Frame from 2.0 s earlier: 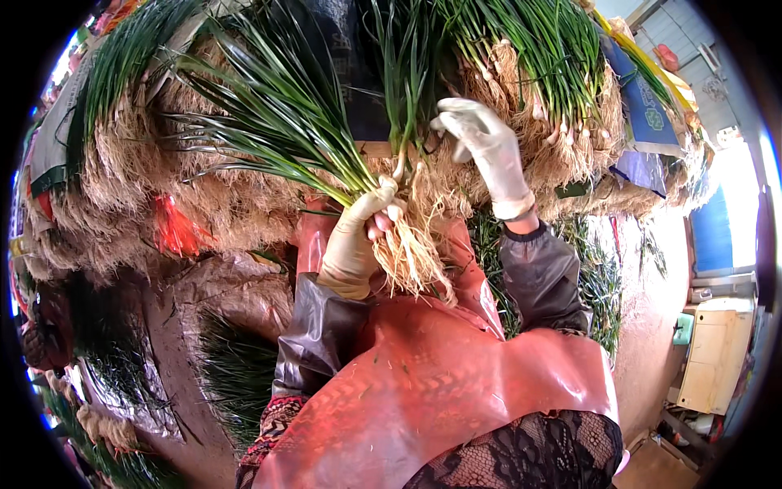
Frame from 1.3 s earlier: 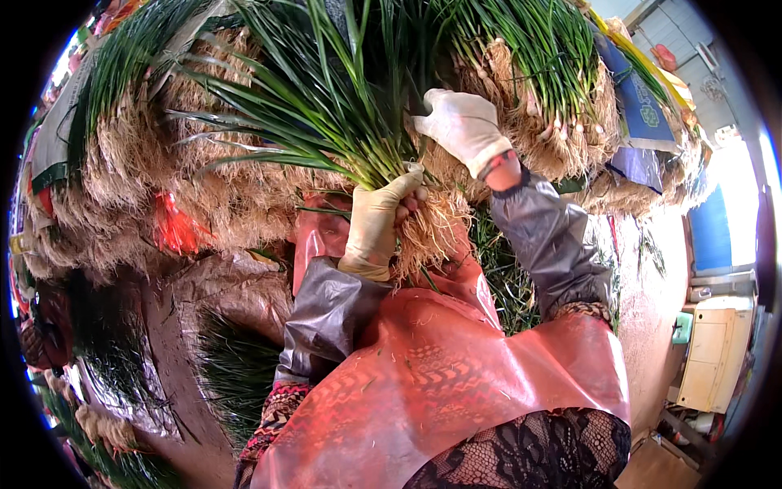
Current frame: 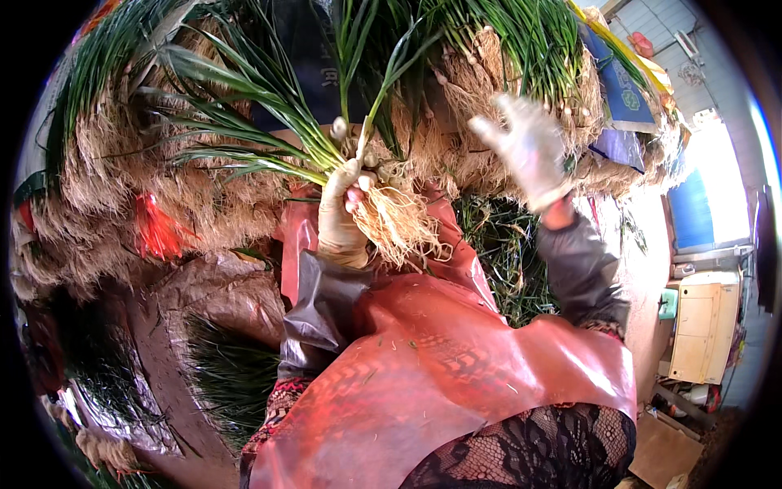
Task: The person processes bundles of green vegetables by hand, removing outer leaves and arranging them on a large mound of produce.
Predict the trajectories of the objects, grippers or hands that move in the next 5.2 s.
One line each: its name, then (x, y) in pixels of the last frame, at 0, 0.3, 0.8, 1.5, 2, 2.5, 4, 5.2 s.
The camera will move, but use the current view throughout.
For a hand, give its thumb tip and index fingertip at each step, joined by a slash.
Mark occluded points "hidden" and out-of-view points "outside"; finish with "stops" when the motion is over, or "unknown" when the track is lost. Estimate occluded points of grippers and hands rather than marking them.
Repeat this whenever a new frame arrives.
bunch of green garlic stalks with roots: (324, 153) (316, 155) (307, 168) (297, 123) (344, 156) (306, 163) (331, 170) (312, 163)
left hand: (348, 163)/(362, 158) (340, 174)/(355, 161) (331, 191)/(345, 154) (323, 134)/(335, 148) (389, 180)/(405, 183) (333, 195)/(348, 194) (377, 196)/(390, 202) (378, 201)/(391, 209)
right hand: (479, 122)/(498, 106) (413, 160)/(391, 143) (390, 146)/(384, 119) (436, 163)/(428, 165) (402, 146)/(387, 148) (445, 215)/(446, 207) (397, 149)/(400, 152) (407, 105)/(392, 99)

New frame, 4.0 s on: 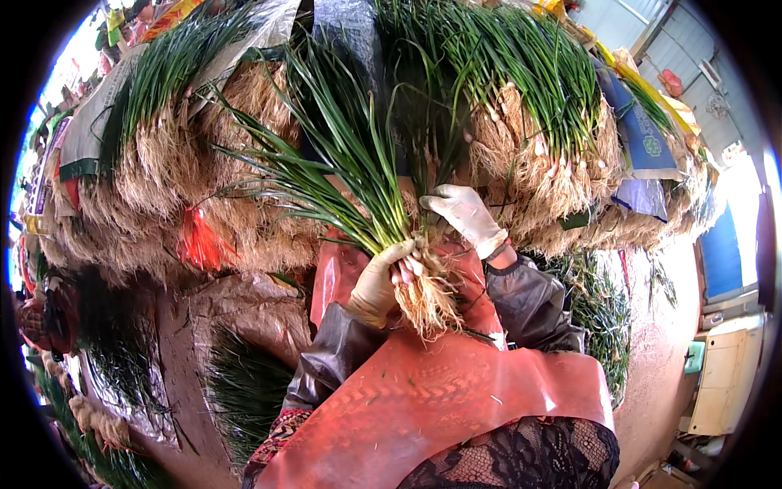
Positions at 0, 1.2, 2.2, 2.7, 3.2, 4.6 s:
bunch of green garlic stalks with roots: (367, 214) (351, 205) (350, 204) (342, 186) (330, 165) (346, 180)
left hand: (404, 241)/(415, 249) (405, 246)/(416, 255) (402, 238)/(412, 237) (389, 223)/(405, 217) (384, 192)/(403, 188) (377, 201)/(401, 191)
right hand: (428, 201)/(431, 204) (434, 163)/(424, 156) (509, 175)/(497, 184) (446, 160)/(457, 161) (464, 115)/(469, 126) (419, 184)/(396, 125)

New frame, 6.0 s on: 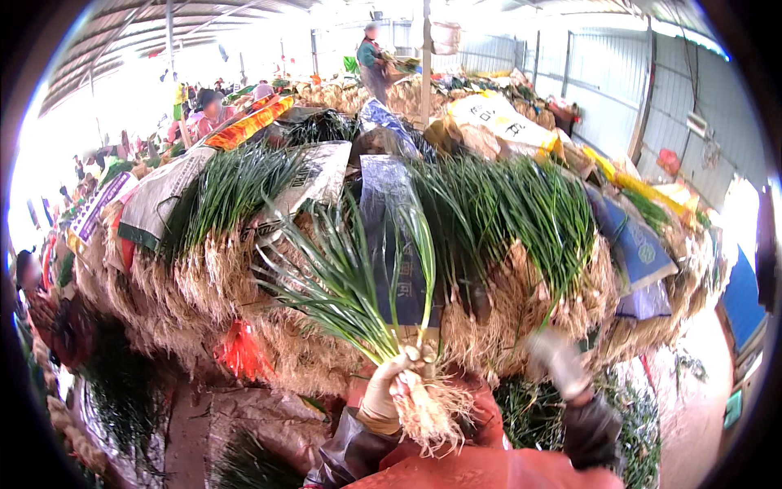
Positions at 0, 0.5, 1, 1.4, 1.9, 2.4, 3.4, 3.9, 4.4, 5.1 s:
bunch of green garlic stalks with roots: (369, 328) (393, 332) (397, 336) (398, 333) (357, 337) (379, 318) (396, 342) (386, 342) (408, 357) (395, 350)
left hand: (402, 357)/(414, 354) (437, 366)/(449, 366) (437, 360)/(444, 366) (434, 364)/(448, 364) (369, 360)/(390, 352) (411, 343)/(422, 338) (418, 365)/(430, 371) (402, 370)/(416, 374) (437, 369)/(450, 370) (420, 382)/(438, 382)
right hand: (527, 341)/(522, 344) (501, 344)/(495, 316) (462, 318)/(446, 292) (459, 311)/(461, 312) (470, 342)/(472, 337) (480, 261)/(497, 264) (472, 390)/(478, 373) (448, 273)/(463, 277) (451, 344)/(445, 347) (442, 340)/(430, 346)

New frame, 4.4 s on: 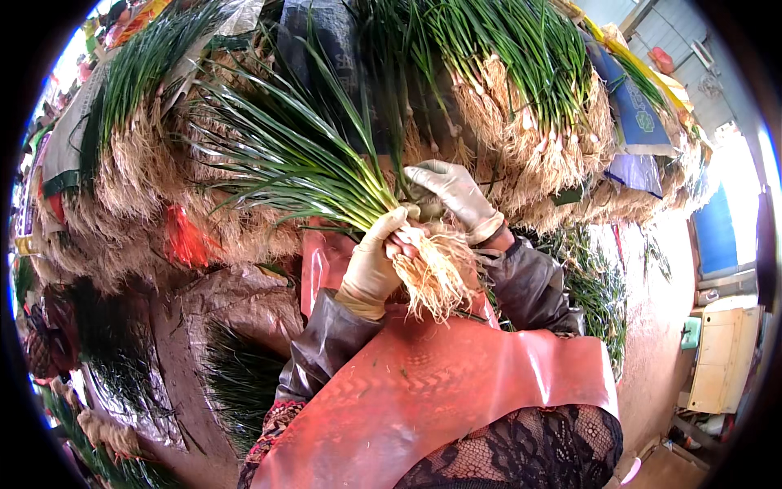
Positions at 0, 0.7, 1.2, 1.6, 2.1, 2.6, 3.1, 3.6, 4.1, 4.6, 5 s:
bunch of green garlic stalks with roots: (357, 198) (336, 192) (332, 178) (330, 181) (334, 187) (308, 120) (329, 168) (426, 122) (355, 87) (320, 110) (310, 86)
left hand: (396, 212)/(413, 212) (375, 232)/(399, 230) (376, 222)/(389, 227) (386, 222)/(410, 219) (399, 226)/(417, 219) (359, 167)/(375, 166) (383, 248)/(395, 247) (408, 252)/(442, 261) (321, 227)/(320, 206) (347, 144)/(363, 140) (356, 126)/(372, 117)
right hand: (412, 177)/(404, 182) (399, 172)/(383, 181) (425, 148)/(429, 160) (483, 206)/(474, 186) (433, 236)/(427, 169) (456, 233)/(455, 214) (432, 206)/(402, 194) (421, 195)/(373, 153) (337, 105)/(324, 105) (324, 109)/(335, 111) (411, 156)/(415, 121)

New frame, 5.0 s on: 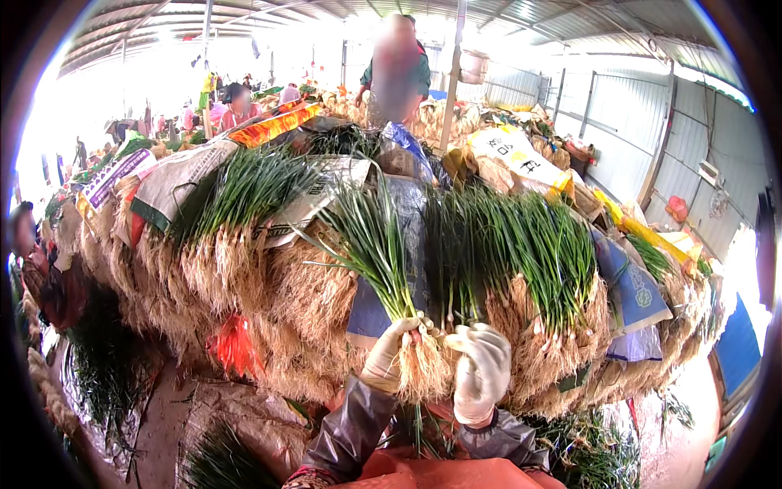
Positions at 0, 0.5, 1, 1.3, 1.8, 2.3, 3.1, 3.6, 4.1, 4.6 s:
bunch of green garlic stalks with roots: (391, 287) (387, 295) (386, 308) (400, 303) (390, 311) (372, 315) (411, 335) (384, 331) (394, 332) (405, 334)
left hand: (416, 324)/(427, 320) (408, 346)/(421, 336) (415, 355)/(425, 349) (435, 346)/(441, 347) (416, 366)/(425, 352) (391, 345)/(403, 345) (432, 364)/(444, 360) (398, 374)/(409, 369) (412, 372)/(422, 368) (425, 370)/(435, 367)
right hand: (449, 353)/(456, 334) (408, 349)/(406, 328) (396, 377)/(391, 358) (404, 376)/(401, 360) (494, 317)/(492, 302) (453, 309)/(471, 311) (460, 317)/(462, 320) (446, 335)/(428, 316) (460, 325)/(467, 308) (442, 334)/(440, 326)

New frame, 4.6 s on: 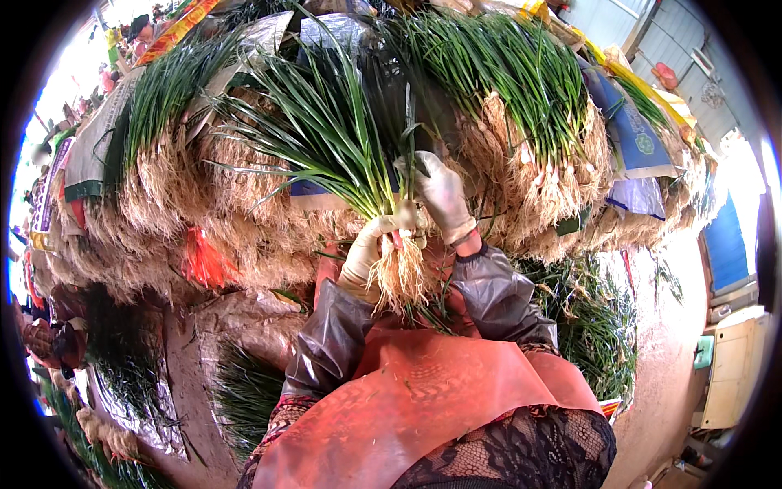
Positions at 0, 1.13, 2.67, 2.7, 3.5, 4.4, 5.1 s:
bunch of green garlic stalks with roots: (360, 181) (366, 170) (324, 196) (319, 200) (346, 215) (325, 229) (346, 234)
left hand: (394, 221)/(406, 215) (385, 206)/(400, 194) (341, 229)/(355, 218) (339, 232)/(354, 221) (371, 256)/(392, 247) (364, 271)/(372, 258) (378, 276)/(388, 271)
right hand: (411, 173)/(406, 163) (482, 276)/(489, 270) (392, 204)/(389, 219) (394, 196)/(389, 212) (389, 211)/(382, 228) (396, 216)/(400, 224) (452, 251)/(459, 227)

